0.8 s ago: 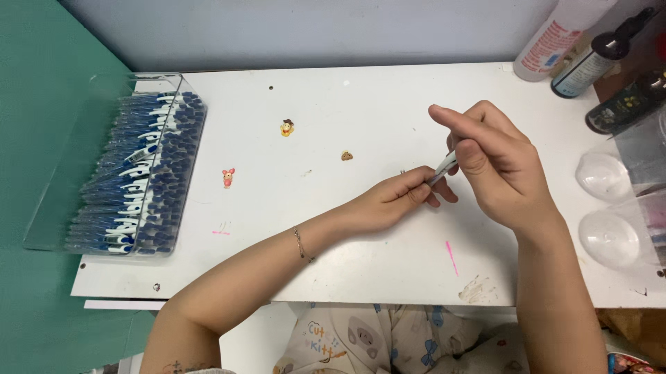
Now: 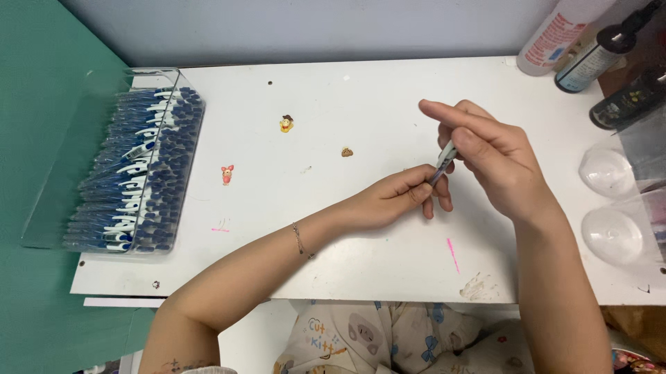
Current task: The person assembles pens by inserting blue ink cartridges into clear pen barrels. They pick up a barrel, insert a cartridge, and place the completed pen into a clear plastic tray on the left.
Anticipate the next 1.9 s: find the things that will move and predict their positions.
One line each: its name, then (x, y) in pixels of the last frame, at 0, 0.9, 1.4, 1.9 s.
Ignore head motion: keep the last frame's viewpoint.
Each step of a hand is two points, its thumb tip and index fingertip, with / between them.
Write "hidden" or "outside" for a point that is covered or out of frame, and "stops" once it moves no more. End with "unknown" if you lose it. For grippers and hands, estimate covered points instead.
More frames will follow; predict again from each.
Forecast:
blue and white pen: (443, 163) (439, 134) (446, 142) (453, 149)
left hand: (431, 186)/(447, 196) (425, 175)/(436, 185) (425, 178)/(437, 187) (427, 181)/(441, 190)
right hand: (456, 135)/(424, 108) (434, 141)/(436, 148) (471, 103)/(455, 109) (477, 107)/(475, 120)

